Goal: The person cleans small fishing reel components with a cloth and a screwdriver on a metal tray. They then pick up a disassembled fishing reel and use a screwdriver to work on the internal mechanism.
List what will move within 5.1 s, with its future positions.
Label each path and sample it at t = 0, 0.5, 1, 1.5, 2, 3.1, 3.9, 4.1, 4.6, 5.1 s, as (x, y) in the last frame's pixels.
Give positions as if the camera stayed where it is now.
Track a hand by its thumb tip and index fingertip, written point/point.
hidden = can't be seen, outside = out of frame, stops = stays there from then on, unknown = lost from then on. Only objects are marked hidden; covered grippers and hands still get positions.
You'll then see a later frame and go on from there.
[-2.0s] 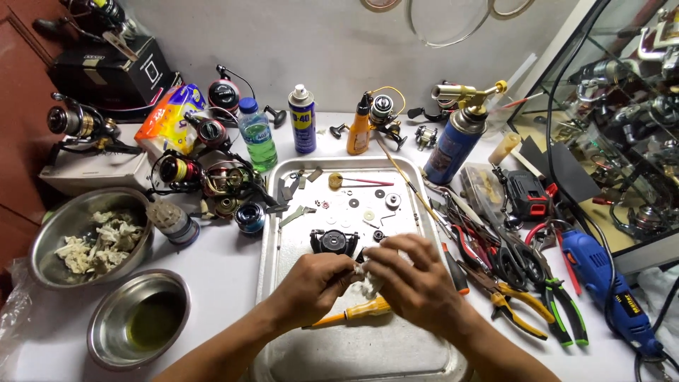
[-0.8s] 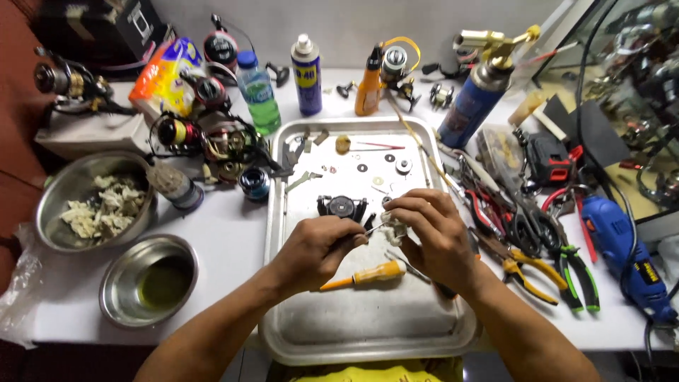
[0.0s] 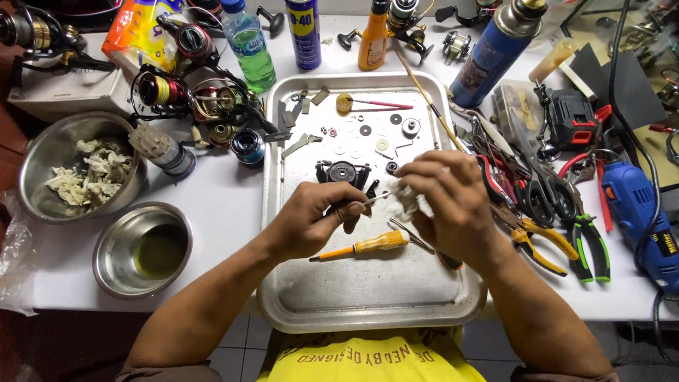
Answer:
crumpled white cloth: (407, 203) (409, 189) (404, 200) (462, 153) (405, 180) (387, 210) (394, 204) (399, 203) (418, 174) (318, 240)
curved metal bail wire: (375, 198) (378, 188) (370, 197) (376, 176) (397, 180) (364, 200) (367, 198) (363, 193) (311, 177) (331, 181)
left hand: (360, 203)/(372, 212) (353, 199)/(368, 206) (357, 202)/(366, 211) (343, 190)/(355, 192) (356, 193)/(362, 194) (355, 196)/(370, 181) (359, 197)/(365, 189) (355, 195)/(358, 183) (316, 157)/(319, 148) (342, 171)/(334, 166)
right hand: (403, 194)/(399, 184) (404, 184)/(405, 176) (401, 194)/(398, 184) (450, 151)/(452, 148) (414, 177)/(406, 179) (396, 221)/(391, 213) (393, 214)/(388, 206) (394, 211)/(388, 205) (409, 177)/(414, 164) (384, 212)/(374, 185)

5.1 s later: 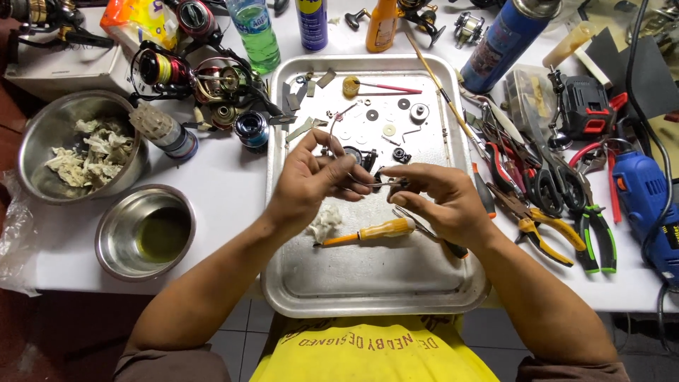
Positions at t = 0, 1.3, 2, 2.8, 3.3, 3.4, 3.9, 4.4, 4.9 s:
crumpled white cloth: (325, 222) (325, 222) (325, 222) (325, 222) (327, 228) (332, 227) (287, 185) (267, 176) (251, 169)
curved metal bail wire: (342, 164) (383, 177) (274, 136) (293, 185) (295, 180) stops
left hand: (352, 155)/(343, 150) (367, 206)/(375, 195) (288, 146)/(282, 143) (315, 198)/(314, 194) (337, 232)/(335, 213) (338, 233)/(336, 222) (285, 178)/(283, 173) (268, 172)/(261, 152) (322, 210)/(316, 143)
right hand: (393, 198)/(384, 171) (395, 180)/(383, 185) (407, 168)/(395, 170) (406, 180)/(397, 174) (405, 242)/(396, 216) (397, 241)/(391, 224) (403, 221)/(393, 203) (405, 214)/(398, 192) (382, 171)/(377, 141)

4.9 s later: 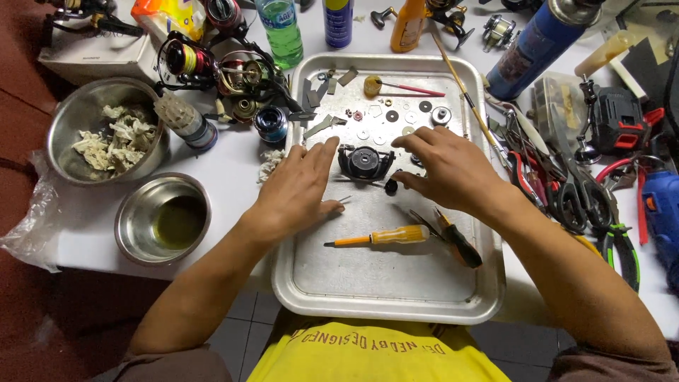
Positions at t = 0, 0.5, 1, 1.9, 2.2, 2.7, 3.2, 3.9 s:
black and green fishing reel body: (253, 75) (253, 75) (253, 75) (253, 75) (253, 75) (253, 75) (249, 74) (333, 127)
left hand: (335, 209)/(334, 141) (335, 186)/(330, 120) (334, 160)/(331, 118) (314, 142)/(311, 162) (334, 174)/(327, 170) (297, 191)/(322, 183) (285, 175)/(311, 159) (349, 149)/(335, 105)
right hand: (399, 174)/(395, 144) (390, 166)/(389, 143) (393, 157)/(395, 130) (395, 143)/(400, 120) (361, 126)/(358, 104) (299, 121)/(284, 104) (298, 118)/(295, 115) (408, 195)/(392, 141)

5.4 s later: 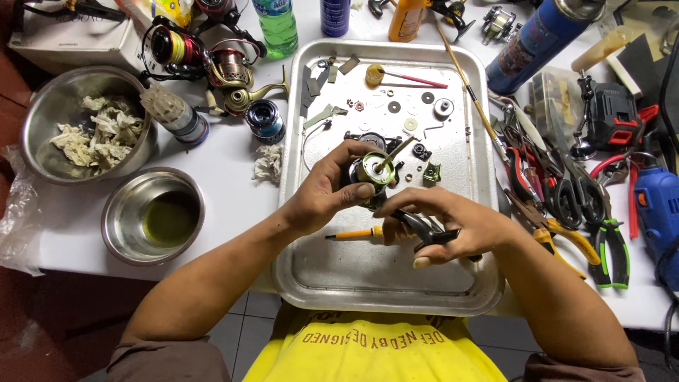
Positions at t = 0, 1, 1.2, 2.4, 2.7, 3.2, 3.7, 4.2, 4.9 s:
black and green fishing reel body: (371, 174) (329, 141) (326, 140) (344, 198) (346, 199) (348, 204) (350, 200) (352, 206) (352, 208)
yellow screwdriver: (371, 232) (379, 231) (381, 228) (444, 185) (442, 187) (438, 193) (438, 195) (442, 196) (444, 195)
left hand: (368, 187)/(377, 151) (343, 166)/(334, 116) (346, 165)/(336, 113) (363, 224)/(374, 183) (363, 223)/(375, 185) (367, 229)/(369, 194) (369, 226)/(369, 201) (370, 233)/(372, 204) (369, 234)/(377, 206)
right hand: (414, 265)/(376, 216) (402, 237)/(396, 220) (401, 236)/(400, 220) (468, 196)/(468, 171) (462, 203)/(463, 179) (452, 206)/(453, 186) (480, 196)/(462, 169) (500, 189)/(481, 169) (503, 187)/(496, 162)

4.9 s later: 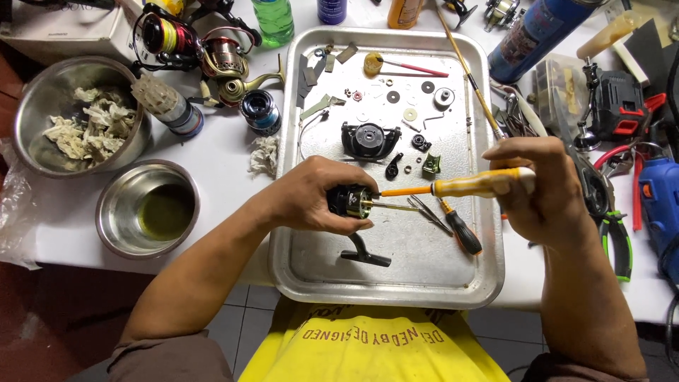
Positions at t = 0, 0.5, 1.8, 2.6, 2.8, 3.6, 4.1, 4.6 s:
right hand: (505, 179)/(498, 153) (496, 190)/(513, 155) (483, 208)/(507, 170) (494, 197)/(485, 182) (496, 189)/(488, 179) (494, 220)/(491, 164) (501, 199)/(492, 165) (479, 203)/(495, 160)

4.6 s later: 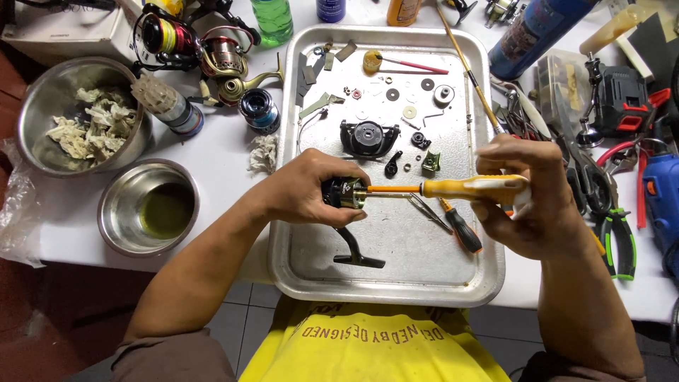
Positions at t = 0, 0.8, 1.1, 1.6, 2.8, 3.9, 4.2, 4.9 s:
black and green fishing reel body: (344, 192) (342, 193) (343, 193) (323, 176) (362, 210) (361, 211) (361, 211) (334, 168)
yellow screwdriver: (436, 189) (435, 189) (435, 188) (428, 146) (392, 245) stops
left hand: (361, 218)/(364, 198) (359, 218)/(361, 195) (360, 219)/(362, 197) (342, 203)/(357, 172) (381, 234)/(380, 209) (379, 232)/(377, 212) (379, 234)/(378, 212) (348, 193)/(353, 155)
right hand: (476, 200)/(490, 156) (509, 203)/(479, 156) (495, 207)/(494, 153) (462, 150)/(453, 133) (385, 219)/(397, 218) (385, 221)/(395, 221) (386, 221)/(394, 220) (435, 171)/(428, 172)

